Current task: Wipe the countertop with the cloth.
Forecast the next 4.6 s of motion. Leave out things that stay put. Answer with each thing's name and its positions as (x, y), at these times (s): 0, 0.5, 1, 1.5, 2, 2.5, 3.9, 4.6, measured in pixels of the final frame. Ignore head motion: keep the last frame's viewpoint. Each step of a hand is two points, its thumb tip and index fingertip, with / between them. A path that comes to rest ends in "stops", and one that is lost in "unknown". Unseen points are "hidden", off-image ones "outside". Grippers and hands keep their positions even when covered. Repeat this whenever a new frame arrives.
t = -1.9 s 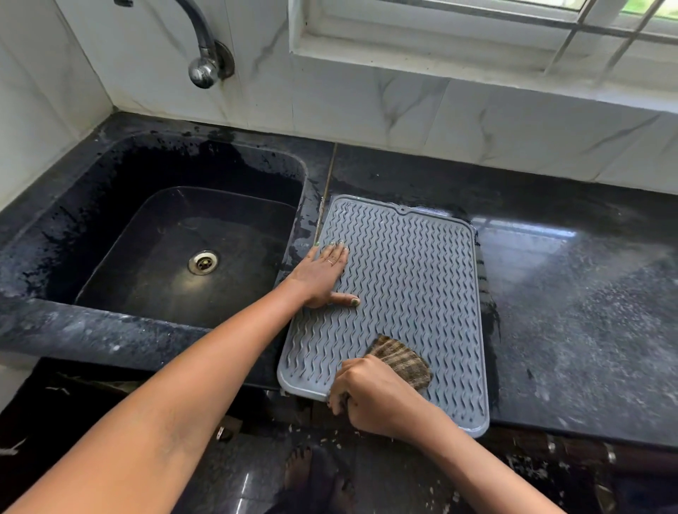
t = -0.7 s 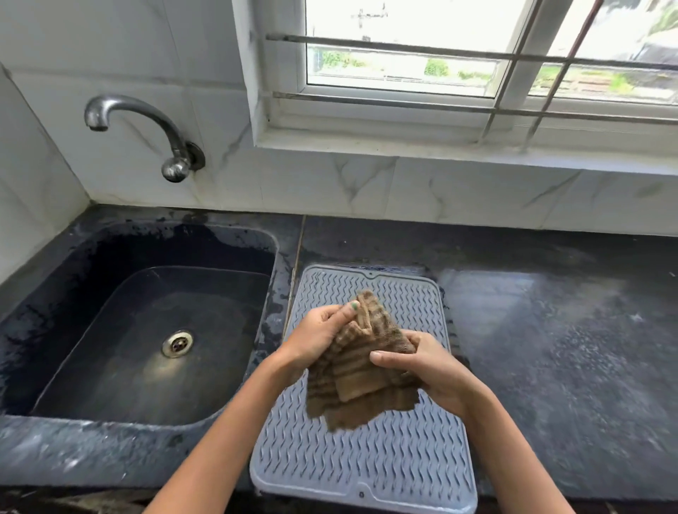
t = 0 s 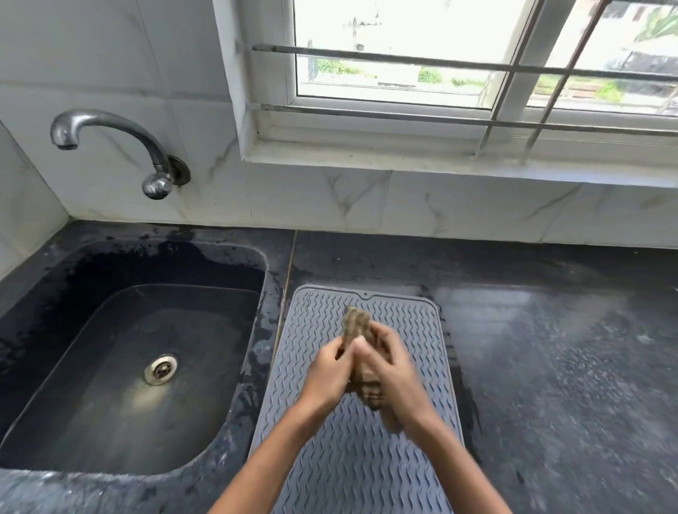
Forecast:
brown checked cloth: (367, 369) (333, 279) (346, 295) (392, 296) (397, 299) (427, 306) (466, 475) outside
left hand: (362, 335)/(374, 345) (307, 300)/(303, 277) (310, 301)/(305, 278) (310, 301)/(303, 277) (370, 314)/(364, 286) (415, 328)/(416, 300) (451, 385)/(444, 344) (469, 441)/(461, 389)
right hand: (354, 340)/(365, 321) (334, 288)/(337, 269) (332, 289)/(321, 280) (406, 298)/(380, 285) (406, 301)/(383, 289) (436, 311)/(419, 295) (482, 505)/(459, 465) outside

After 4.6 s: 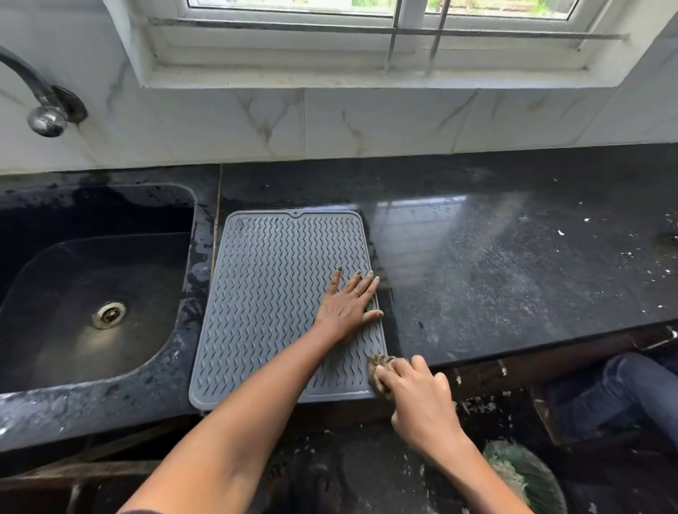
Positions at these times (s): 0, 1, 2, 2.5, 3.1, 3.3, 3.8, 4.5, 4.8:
brown checked cloth: (383, 374) (292, 377) (204, 385) (212, 312) (218, 255) (224, 252) (244, 204) (286, 184) (323, 180)
left hand: (382, 308)/(376, 273) (270, 337)/(267, 301) (202, 355)/(197, 322) (229, 360)/(207, 324) (252, 332)/(233, 321) (250, 304)/(220, 269) (261, 300)/(227, 264) (276, 148)/(278, 153) (322, 140)/(327, 133)
right hand: (400, 397)/(378, 366) (303, 401)/(274, 398) (212, 392)/(192, 399) (232, 316)/(203, 323) (242, 251)/(213, 254) (247, 247)/(219, 249) (253, 201)/(239, 194) (268, 196)/(266, 141) (326, 150)/(330, 125)

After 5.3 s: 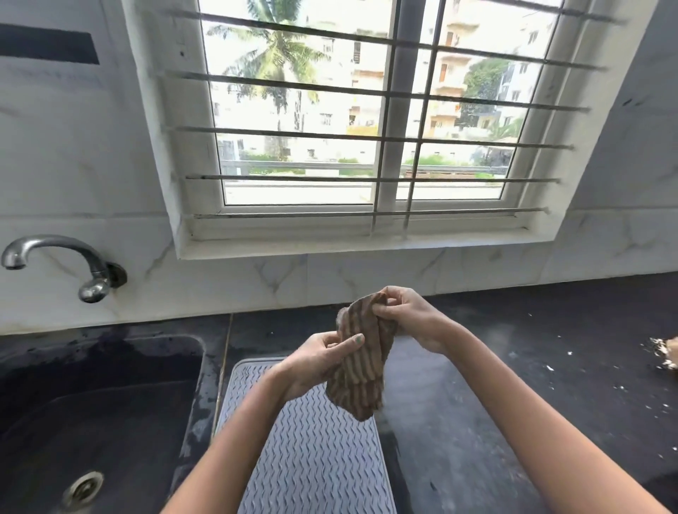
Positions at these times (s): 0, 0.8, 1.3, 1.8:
brown checked cloth: (360, 358) (392, 381) (427, 434) (489, 498)
left hand: (363, 339)/(365, 346) (394, 351)/(408, 304) (406, 408)/(403, 403) outside
right hand: (371, 309)/(368, 309) (426, 360)/(403, 310) (452, 399)/(454, 398) outside

